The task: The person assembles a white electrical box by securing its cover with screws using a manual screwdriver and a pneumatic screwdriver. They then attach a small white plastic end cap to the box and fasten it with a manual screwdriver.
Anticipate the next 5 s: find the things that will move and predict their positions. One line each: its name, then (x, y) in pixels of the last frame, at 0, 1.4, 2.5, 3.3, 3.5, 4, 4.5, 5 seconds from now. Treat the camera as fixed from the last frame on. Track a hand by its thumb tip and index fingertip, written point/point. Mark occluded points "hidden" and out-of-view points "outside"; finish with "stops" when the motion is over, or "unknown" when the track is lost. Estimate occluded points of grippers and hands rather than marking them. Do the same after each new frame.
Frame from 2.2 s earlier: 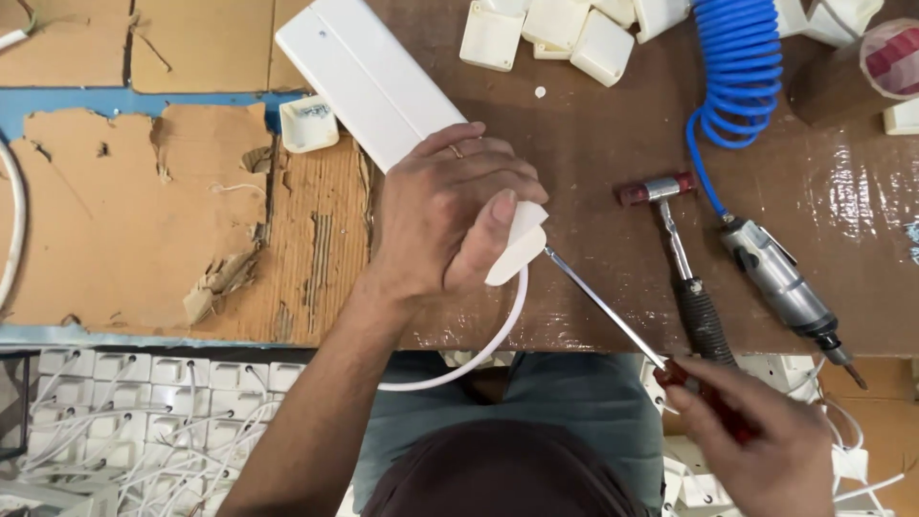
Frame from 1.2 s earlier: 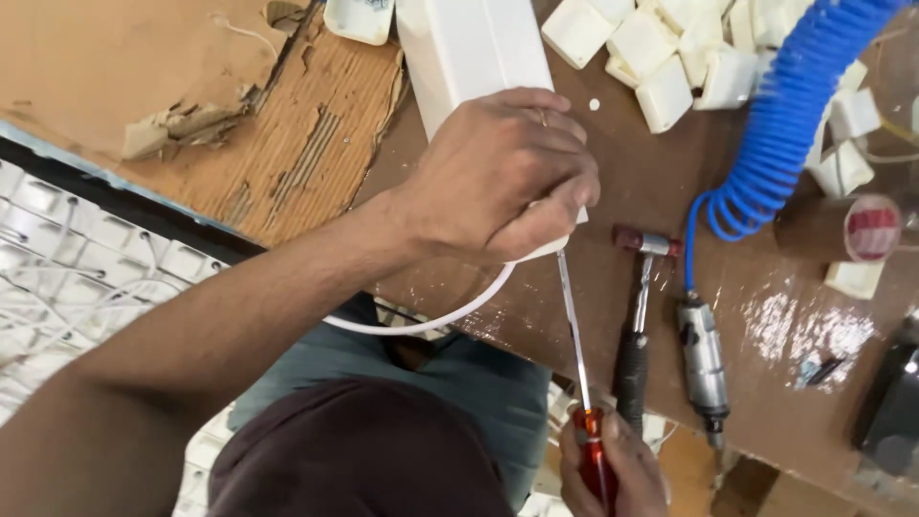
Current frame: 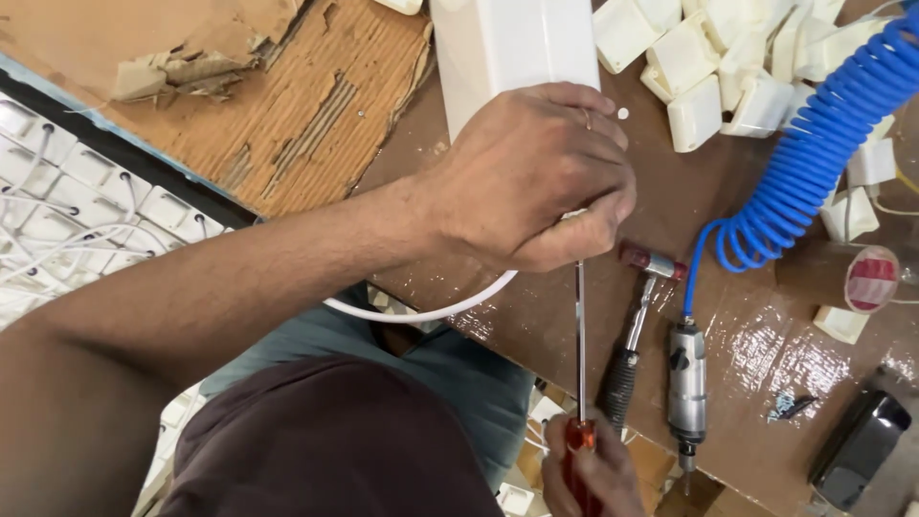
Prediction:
long white electrical box with cord: (520, 79) (665, 101) (709, 177) (694, 178) (711, 178) (703, 191) (697, 175) (676, 144)
red-handled screwdriver: (582, 402) (643, 368) (642, 373) (642, 365) (656, 359) (642, 380) (628, 358) (626, 345)
left hand: (611, 217)/(595, 209) (704, 203)/(680, 207) (731, 233)/(694, 222) (725, 223)/(673, 214) (732, 231)/(684, 217) (735, 242)/(673, 222) (719, 232)/(673, 216) (717, 209)/(688, 203)
right hand: (588, 444)/(569, 431) (648, 412)/(648, 396) (650, 425)/(634, 406) (653, 412)/(633, 393) (671, 405)/(641, 385) (665, 409)/(622, 412) (630, 403)/(626, 381) (625, 396)/(633, 363)

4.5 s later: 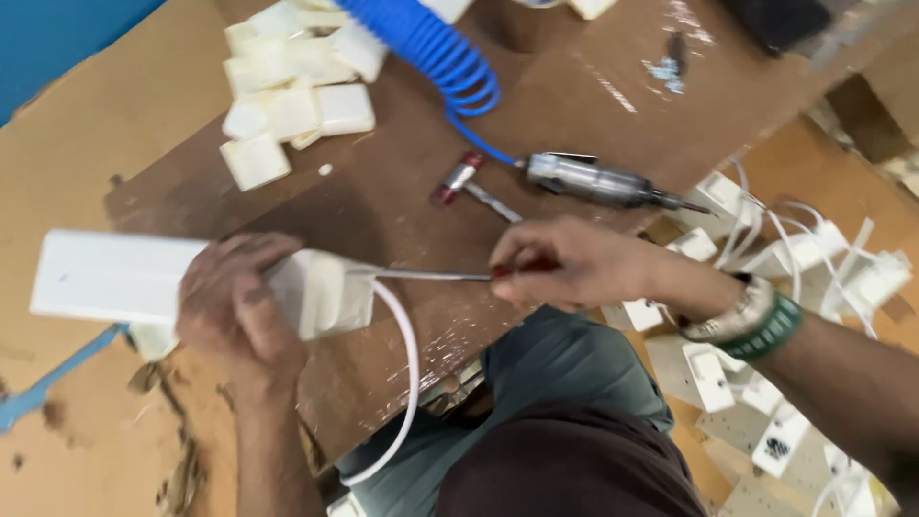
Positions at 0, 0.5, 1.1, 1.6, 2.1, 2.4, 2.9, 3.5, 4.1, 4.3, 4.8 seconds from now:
long white electrical box with cord: (201, 284) (180, 291) (125, 316) (97, 337) (119, 331) (126, 326) (136, 303) (146, 294) (145, 299) (140, 300) (126, 304)
red-handled screwdriver: (468, 277) (482, 252) (491, 245) (444, 312) (439, 311) (442, 323) (449, 304) (455, 302) (456, 303) (440, 299) (441, 310)
left hand: (253, 273)/(289, 254) (238, 266)/(278, 242) (219, 284)/(244, 266) (197, 292)/(220, 284) (202, 282)/(218, 273) (204, 270)/(229, 263) (201, 263)/(215, 245) (189, 252)/(204, 234) (181, 258)/(201, 240) (180, 261)/(199, 240) (173, 260)/(192, 241)
right hand: (506, 295)/(502, 277) (523, 279)/(511, 245) (526, 279)/(517, 243) (477, 341)/(469, 305) (475, 343)/(473, 325) (473, 341)/(469, 329) (483, 326)/(473, 310) (480, 316)/(484, 290) (483, 307)/(492, 314) (468, 323)/(473, 293) (469, 311)/(476, 301)

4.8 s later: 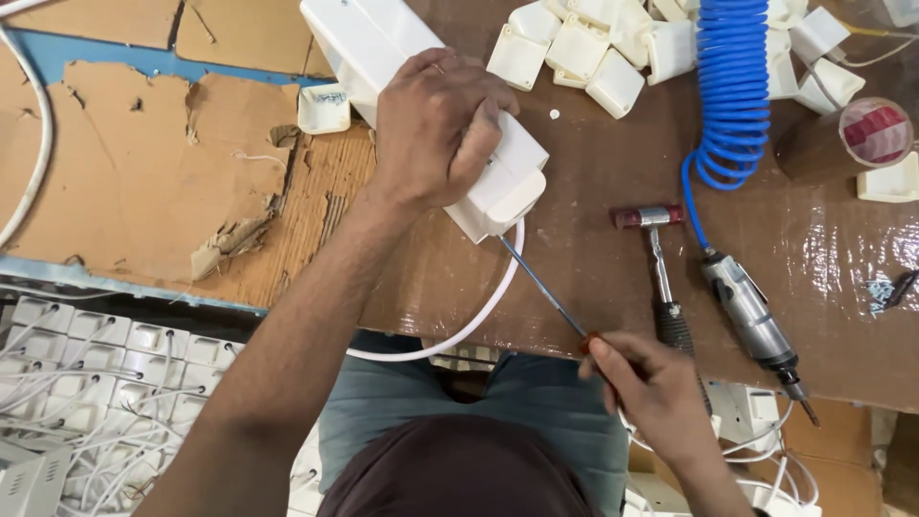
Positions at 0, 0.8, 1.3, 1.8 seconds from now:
long white electrical box with cord: (419, 103) (467, 104) (463, 102) (451, 99)
red-handled screwdriver: (572, 322) (600, 305) (594, 313) (591, 312)
left hand: (488, 109)/(503, 108) (525, 100)/(531, 110) (527, 100)/(533, 107) (518, 96)/(530, 102)
right hand: (603, 345)/(600, 340) (608, 343)/(632, 320) (616, 339)/(613, 348) (621, 340)/(616, 331)

